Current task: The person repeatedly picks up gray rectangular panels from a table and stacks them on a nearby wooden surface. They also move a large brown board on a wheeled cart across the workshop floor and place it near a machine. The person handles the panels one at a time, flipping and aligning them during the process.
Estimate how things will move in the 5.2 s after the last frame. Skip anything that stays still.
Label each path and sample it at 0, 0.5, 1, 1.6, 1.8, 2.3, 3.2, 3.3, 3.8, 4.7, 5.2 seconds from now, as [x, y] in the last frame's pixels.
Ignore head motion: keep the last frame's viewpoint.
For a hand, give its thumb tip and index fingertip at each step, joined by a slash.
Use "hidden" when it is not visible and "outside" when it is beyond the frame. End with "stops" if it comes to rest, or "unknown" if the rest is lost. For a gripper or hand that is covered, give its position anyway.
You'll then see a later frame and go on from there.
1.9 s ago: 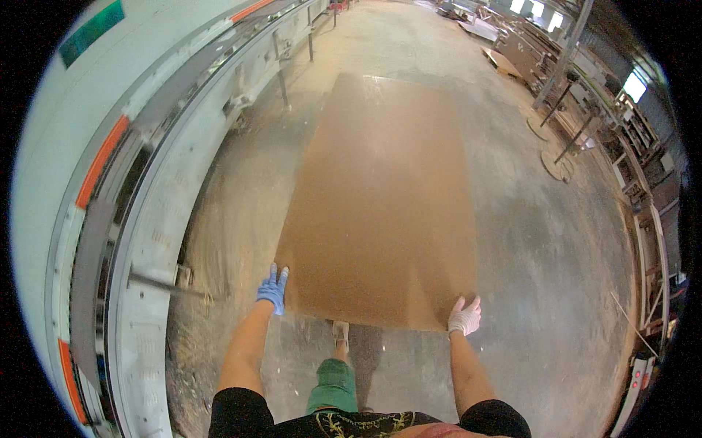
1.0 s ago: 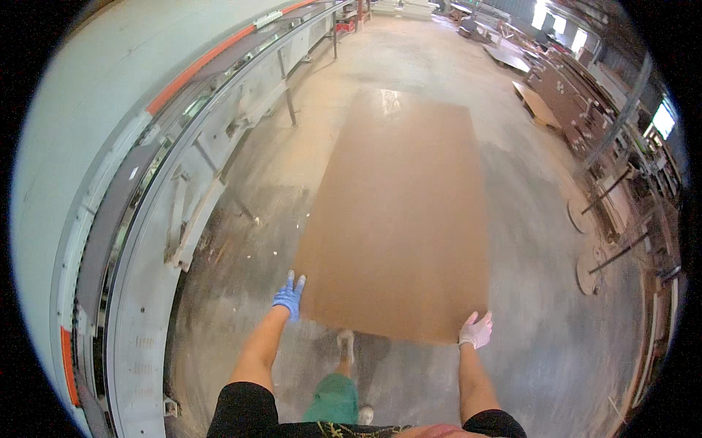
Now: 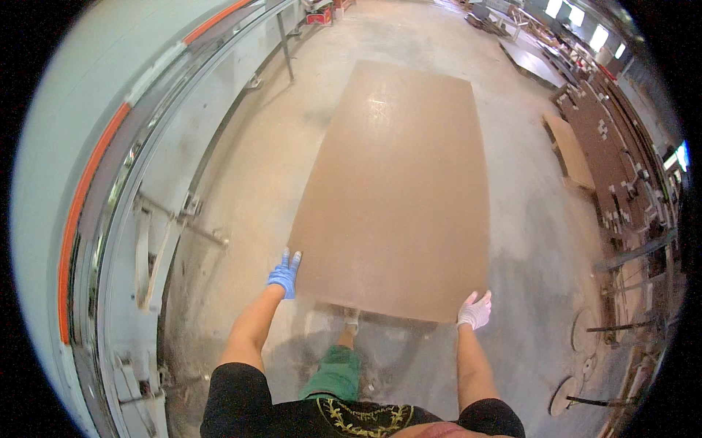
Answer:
wheeled cart with brown board top: [400, 182] [413, 79] [412, 39] [417, 15] [420, 14] [424, 6] [422, 2] [422, 1] outside outside outside
left hand: [291, 292]/[298, 256] [339, 135]/[344, 114] [366, 63]/[368, 54] [381, 30]/[381, 23] [383, 26]/[383, 19] [392, 13]/[393, 10] [403, 3]/[402, 1] [403, 3]/[402, 1] outside outside outside
right hand: [477, 296]/[491, 295] [478, 141]/[488, 141] [462, 70]/[469, 71] [450, 34]/[456, 35] [448, 28]/[453, 30] [448, 19]/[451, 21] [447, 10]/[450, 12] [445, 10]/[448, 11] [413, 1]/[416, 1] outside outside

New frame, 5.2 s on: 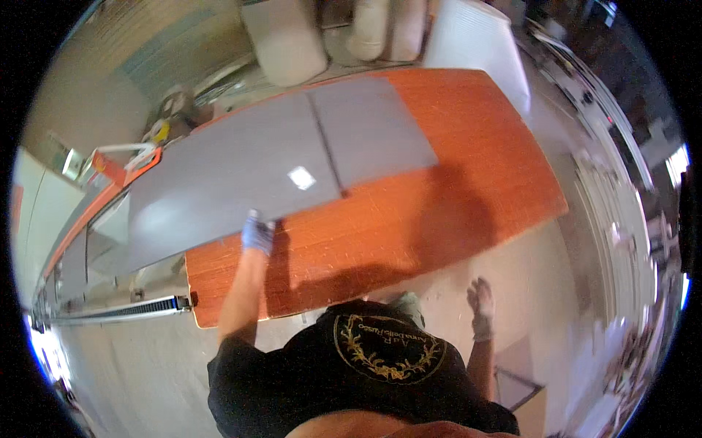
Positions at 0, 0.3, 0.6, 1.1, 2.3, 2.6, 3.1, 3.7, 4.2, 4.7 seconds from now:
gray panel with white label: [233, 175] [288, 190] [289, 184] [290, 158] [375, 206] [432, 199] [442, 189] [419, 178] [412, 175] [430, 189]
gray panel with white label: hidden hidden [90, 246] [90, 246] [90, 246] [90, 246] [90, 246] [90, 246] [136, 225] [165, 194]
left hand: [257, 209]/[261, 211] [293, 269]/[305, 267] [293, 253]/[300, 256] [297, 233]/[276, 227] [364, 265]/[342, 277] [433, 252]/[400, 261] [436, 237]/[401, 237] [293, 243]/[282, 248] [194, 225]/[199, 234] [200, 217]/[206, 212]
right hand: [481, 288]/[479, 279] [414, 199]/[409, 192] [426, 174]/[422, 171] [345, 100]/[348, 86] [439, 134]/[446, 140] [492, 141]/[496, 148] [509, 146]/[511, 147] [500, 180]/[505, 172] [485, 188]/[491, 178] [486, 188]/[491, 177]

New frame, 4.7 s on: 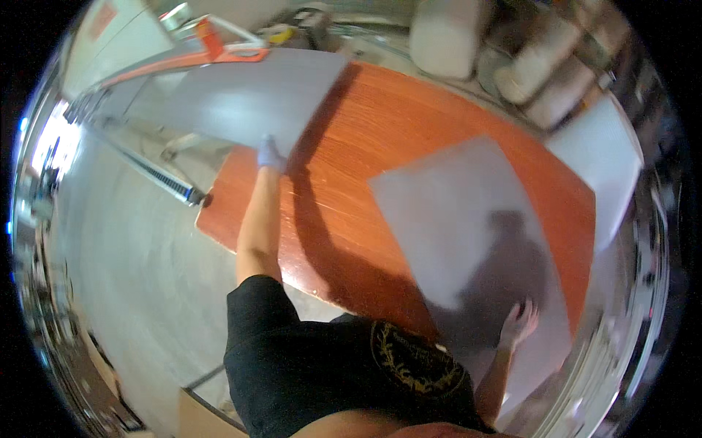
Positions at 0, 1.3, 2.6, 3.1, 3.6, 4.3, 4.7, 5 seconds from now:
gray panel with white label: [477, 268] [503, 301] [523, 252] [523, 252] hidden hidden hidden hidden
gray panel with white label: [241, 101] [312, 110] [272, 331] [492, 367] [535, 368] [546, 338] [541, 282] [525, 249]
left hand: [267, 134]/[275, 133] [294, 134]/[299, 137] [318, 229]/[334, 227] [414, 300]/[410, 311] [433, 306]/[411, 306] [401, 264]/[389, 253] [381, 213]/[371, 200] [367, 296]/[364, 289]
right hand: [519, 305]/[531, 299] [513, 302]/[525, 300] [481, 250]/[486, 233] [540, 384]/[547, 373] [517, 400]/[522, 392] [542, 313]/[553, 304] [493, 200]/[505, 194] [481, 229]/[491, 218]

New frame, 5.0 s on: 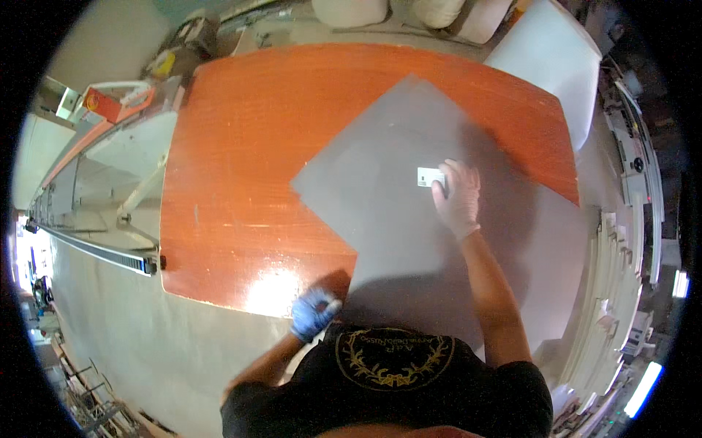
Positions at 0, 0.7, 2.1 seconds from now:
gray panel with white label: [472, 268] [463, 269] [457, 264]
left hand: [338, 303]/[333, 296] [395, 145]/[382, 123] [389, 208]/[371, 179]

